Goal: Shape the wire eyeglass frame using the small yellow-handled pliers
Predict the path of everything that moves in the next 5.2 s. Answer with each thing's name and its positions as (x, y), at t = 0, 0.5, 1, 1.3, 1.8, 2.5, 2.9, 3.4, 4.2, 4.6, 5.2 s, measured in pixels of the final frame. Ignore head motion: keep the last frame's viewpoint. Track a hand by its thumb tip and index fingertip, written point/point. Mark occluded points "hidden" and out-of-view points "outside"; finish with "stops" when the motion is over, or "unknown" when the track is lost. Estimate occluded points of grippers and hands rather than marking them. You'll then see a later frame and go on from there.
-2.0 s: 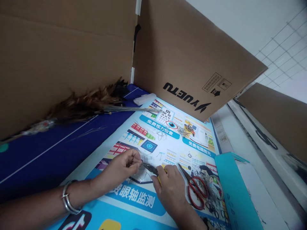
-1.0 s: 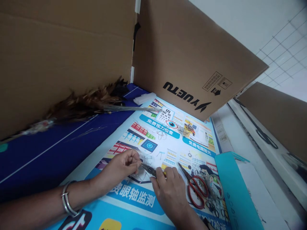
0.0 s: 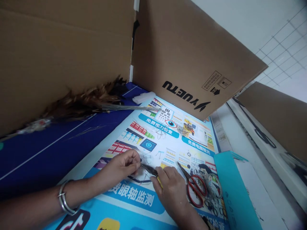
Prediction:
left hand: (142, 163)/(138, 165) (142, 162)/(138, 164) (142, 162)/(140, 165) (143, 163)/(140, 165) (141, 163)/(138, 164) (139, 167)/(136, 169) (139, 166)/(137, 169) (136, 166)/(137, 167) stops

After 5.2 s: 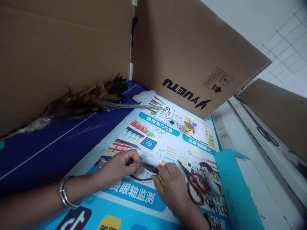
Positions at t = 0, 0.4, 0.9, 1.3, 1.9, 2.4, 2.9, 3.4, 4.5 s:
yellow-handled pliers: (153, 169) (154, 170) (156, 170) (162, 168) (158, 172) (156, 173) stops
small wire eyeglass frame: (141, 162) (141, 163) (142, 164) (143, 165) (142, 168) stops
right hand: (154, 175)/(157, 170) (154, 176)/(158, 174) (156, 178)/(159, 174) (164, 173)/(165, 167) (158, 176)/(161, 170) (156, 178)/(161, 175) (154, 181)/(161, 176) (154, 179)/(161, 176) (155, 177)/(159, 176)

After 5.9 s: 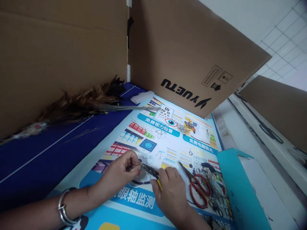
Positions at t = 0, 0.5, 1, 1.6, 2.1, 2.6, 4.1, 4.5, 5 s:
yellow-handled pliers: (154, 173) (153, 173) (153, 173) (154, 173) (154, 173) (157, 172) (154, 173) (154, 174) (161, 170)
right hand: (153, 179)/(157, 174) (154, 179)/(157, 174) (154, 179)/(157, 173) (155, 178)/(157, 176) (157, 178)/(157, 177) (158, 177)/(158, 174) (157, 179)/(158, 178) (156, 178)/(157, 178) (164, 174)/(161, 172)

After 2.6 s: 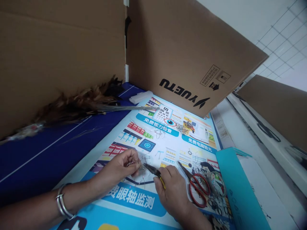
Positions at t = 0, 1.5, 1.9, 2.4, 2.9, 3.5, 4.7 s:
left hand: (142, 162)/(137, 164) (140, 165)/(135, 165) (141, 165)/(135, 165) (140, 161)/(133, 162) (141, 160)/(135, 162) (143, 167)/(144, 163) (143, 163)/(136, 166)
right hand: (157, 177)/(157, 174) (156, 179)/(157, 178) (155, 178)/(156, 178) (162, 173)/(160, 172) (158, 176)/(158, 173) (159, 174)/(159, 173) (160, 177)/(160, 174)

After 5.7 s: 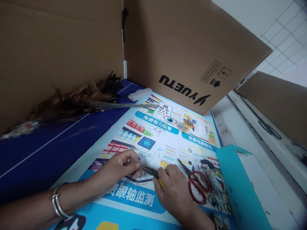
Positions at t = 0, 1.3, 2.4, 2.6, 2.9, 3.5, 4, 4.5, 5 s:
yellow-handled pliers: (154, 172) (154, 174) (154, 174) (153, 175) (153, 174) (154, 174) (162, 167) (156, 164) (156, 165)
small wire eyeglass frame: (141, 167) (142, 166) (141, 167) (141, 168) (141, 168) (141, 169) (144, 165) (147, 169) (149, 171)
left hand: (142, 162)/(137, 165) (142, 164)/(137, 166) (142, 163)/(139, 165) (141, 164)/(139, 166) (142, 164)/(139, 166) (143, 164)/(139, 167) (144, 160)/(139, 163) (146, 162)/(139, 167) (146, 170)/(145, 167)
right hand: (156, 178)/(159, 175) (156, 179)/(157, 179) (153, 182)/(159, 177) (152, 182)/(159, 178) (152, 181)/(159, 178) (154, 180)/(159, 178) (162, 172)/(162, 174) (149, 170)/(150, 172) (152, 171)/(150, 172)

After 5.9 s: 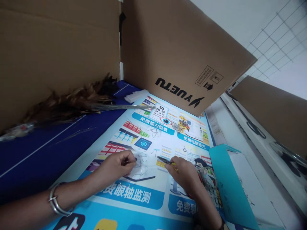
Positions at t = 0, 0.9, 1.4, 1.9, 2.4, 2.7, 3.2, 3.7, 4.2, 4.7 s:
yellow-handled pliers: (169, 163) (163, 156) (164, 159) (165, 163) (163, 163) (155, 165) (154, 169) (154, 172) (163, 168) (158, 172)
small wire eyeglass frame: (139, 163) (139, 162) (140, 162) (139, 163) (140, 164) (141, 167) (140, 170) (141, 173) (139, 164) (141, 166)
left hand: (136, 163)/(132, 166) (137, 163)/(132, 165) (137, 163)/(132, 166) (136, 164)/(132, 167) (139, 164)/(133, 167) (140, 166)/(134, 169) (137, 169)/(132, 171) (137, 172)/(132, 173) (138, 160)/(133, 164) (140, 163)/(135, 168)
right hand: (168, 164)/(172, 165) (161, 161)/(166, 159) (163, 162)/(168, 161) (164, 166)/(168, 165) (160, 167)/(165, 166) (153, 171)/(159, 166) (154, 175)/(155, 175) (152, 176)/(155, 181) (162, 171)/(161, 175) (156, 175)/(159, 172)

